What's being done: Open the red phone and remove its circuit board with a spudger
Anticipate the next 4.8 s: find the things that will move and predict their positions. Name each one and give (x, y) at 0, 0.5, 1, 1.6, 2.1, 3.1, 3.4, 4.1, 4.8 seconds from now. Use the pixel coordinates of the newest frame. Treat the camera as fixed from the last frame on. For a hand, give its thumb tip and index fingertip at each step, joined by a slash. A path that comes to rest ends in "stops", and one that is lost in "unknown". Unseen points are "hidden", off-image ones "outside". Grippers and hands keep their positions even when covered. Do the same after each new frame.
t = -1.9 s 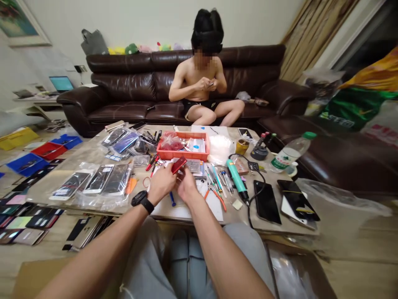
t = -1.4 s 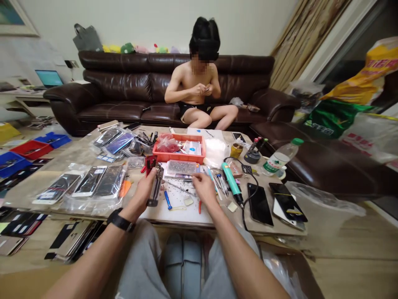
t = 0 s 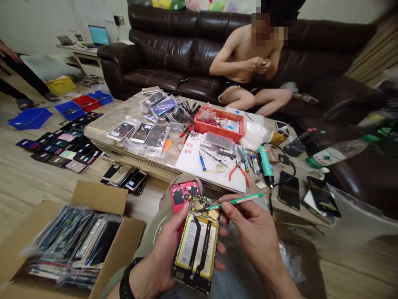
red phone with loose back cover: (197, 239) (196, 251) (197, 263) (196, 276) (196, 279) (198, 289) (197, 293) (196, 287) (195, 287)
green-handled spudger: (239, 200) (237, 210) (227, 215) (220, 221) (215, 226) (229, 239) (222, 235) (225, 236) (228, 238)
left hand: (190, 204)/(222, 219) (191, 212)/(220, 230) (197, 221)/(220, 241) (205, 259)/(218, 270) (205, 261)/(215, 267) (204, 247)/(223, 288) (204, 248)/(224, 292) (204, 247)/(209, 253) (199, 242)/(218, 263)
right hand: (221, 202)/(219, 201) (222, 210)/(220, 212) (218, 217)/(213, 219) (209, 222)/(213, 234) (206, 225)/(210, 235) (217, 245)/(213, 248) (213, 237)/(211, 244) (211, 245)/(208, 256) (210, 245)/(204, 250)

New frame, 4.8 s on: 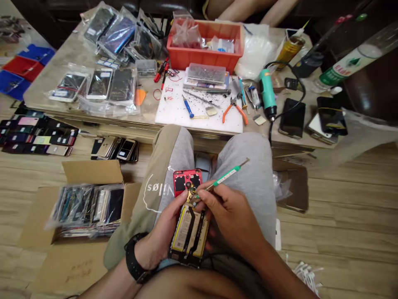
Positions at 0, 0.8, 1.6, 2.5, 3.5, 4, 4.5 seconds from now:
green-handled spudger: (221, 179) (215, 171) (246, 179) (228, 188) (238, 184) (223, 189) (221, 188)
left hand: (190, 190)/(212, 202) (196, 197)/(206, 197) (193, 197)/(213, 207) (207, 212)/(210, 212) (201, 215)/(212, 211) (201, 216)/(208, 204) (200, 214)/(208, 202)
right hand: (200, 190)/(195, 195) (201, 190)/(202, 201) (219, 187)/(216, 191) (213, 190)/(214, 201) (213, 192)/(213, 192) (201, 190)/(203, 194) (202, 190)/(203, 194)

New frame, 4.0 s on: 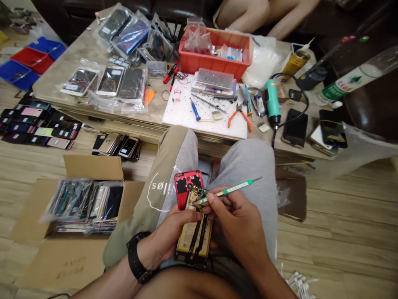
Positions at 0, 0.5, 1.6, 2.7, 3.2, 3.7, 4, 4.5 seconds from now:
red phone with loose back cover: (195, 224) (193, 223) (194, 225) (194, 233) (197, 234) stops
green-handled spudger: (228, 191) (226, 191) (232, 189) (245, 196) (244, 192) (230, 191) (231, 190) (244, 182)
right hand: (207, 191)/(208, 195) (208, 191)/(207, 196) (208, 191)/(208, 192) (213, 200)/(210, 202) (216, 196)/(215, 198) (212, 191)/(210, 198) (212, 191)/(211, 196) (221, 183)/(222, 188)

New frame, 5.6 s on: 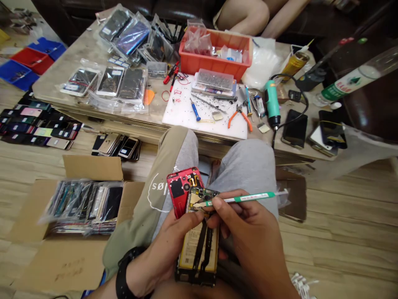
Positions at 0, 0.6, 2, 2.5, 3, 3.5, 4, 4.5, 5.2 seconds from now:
red phone with loose back cover: (198, 232) (197, 228) (197, 228) (192, 202) (192, 199) (196, 225) (197, 226) (197, 232) (199, 244)
green-handled spudger: (241, 199) (239, 198) (254, 196) (206, 186) (204, 186) (275, 181) (240, 194) (251, 189) (218, 177)
left hand: (206, 211)/(216, 212) (206, 208)/(212, 209) (206, 209)/(211, 205) (208, 200)/(211, 199) (206, 198)/(205, 201) (203, 202)/(214, 205) (204, 206)/(215, 207) (207, 210)/(218, 209) (214, 223)/(224, 228)
right hand: (211, 197)/(214, 203) (212, 196)/(212, 200) (225, 194)/(217, 200) (202, 203)/(202, 211) (199, 204)/(201, 212) (254, 172)/(230, 181) (214, 188)/(212, 198) (220, 186)/(216, 192) (200, 184)/(208, 196)

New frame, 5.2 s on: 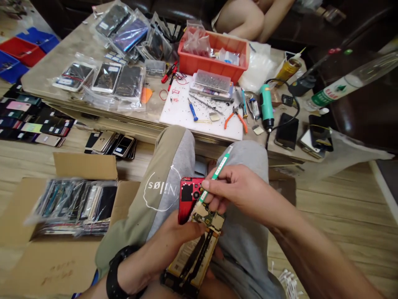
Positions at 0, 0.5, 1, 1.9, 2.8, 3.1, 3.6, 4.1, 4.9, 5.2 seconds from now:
red phone with loose back cover: (195, 242) (196, 234) (196, 230) (195, 231) (195, 231) (195, 231) (196, 233) (197, 235) (194, 222) (195, 220)
green-handled spudger: (215, 176) (239, 165) (255, 178) (251, 184) (248, 185) (246, 184) (241, 181) (231, 179) (211, 191) (210, 190)
left hand: (210, 221)/(220, 226) (206, 213)/(216, 218) (198, 203)/(218, 221) (192, 201)/(218, 219) (193, 200)/(220, 223) (194, 200)/(220, 224) (194, 202)/(217, 221) (197, 203)/(221, 224) (201, 201)/(202, 194) (203, 201)/(209, 194)
right hand: (198, 183)/(205, 195) (218, 164)/(218, 173) (228, 175)/(221, 184) (226, 182)/(222, 188) (223, 180)/(220, 187) (223, 181)/(219, 189) (222, 176)/(219, 188) (220, 175)/(218, 189) (205, 195)/(201, 197) (207, 195)/(203, 200)

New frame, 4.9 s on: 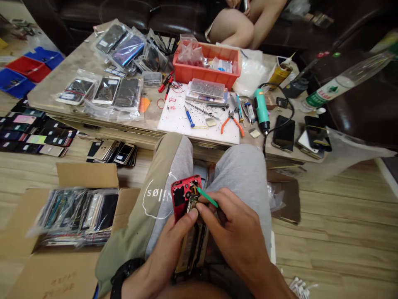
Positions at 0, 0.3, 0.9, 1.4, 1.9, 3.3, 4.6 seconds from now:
red phone with loose back cover: (192, 230) (192, 228) (192, 232) (194, 238) (193, 238) (190, 237) hidden
green-handled spudger: (208, 198) (207, 196) (213, 205) (259, 191) (267, 201) (247, 246) (252, 219)
left hand: (198, 208)/(201, 200) (200, 208)/(207, 201) (198, 207)/(206, 208) (192, 206)/(217, 226) (191, 205)/(218, 225) (190, 203)/(211, 223) unknown
right hand: (202, 202)/(198, 204) (204, 202)/(200, 207) (207, 206)/(205, 211) (232, 192)/(245, 211) (260, 192)/(230, 201) (222, 219)/(208, 211) (230, 212)/(219, 213)

